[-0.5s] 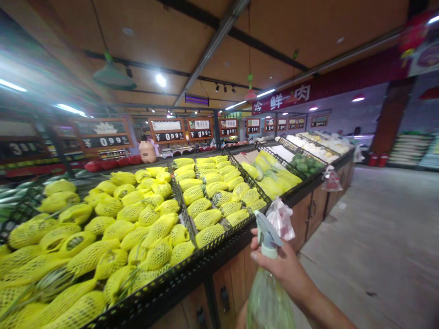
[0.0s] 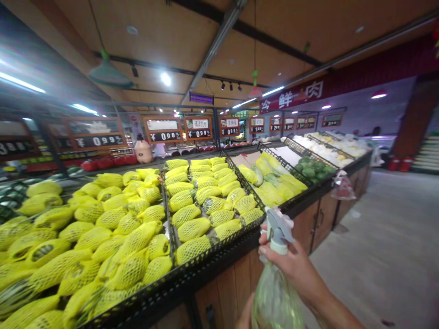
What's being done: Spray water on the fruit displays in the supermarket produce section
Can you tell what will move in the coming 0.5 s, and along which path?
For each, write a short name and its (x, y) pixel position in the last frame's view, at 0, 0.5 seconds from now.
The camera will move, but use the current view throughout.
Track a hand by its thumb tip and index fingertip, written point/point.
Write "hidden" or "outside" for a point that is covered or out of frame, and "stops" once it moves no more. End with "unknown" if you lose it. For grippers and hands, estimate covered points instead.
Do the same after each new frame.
translucent green spray bottle: (276, 281) (280, 257)
right hand: (260, 244)/(261, 240) (265, 224)/(265, 221)

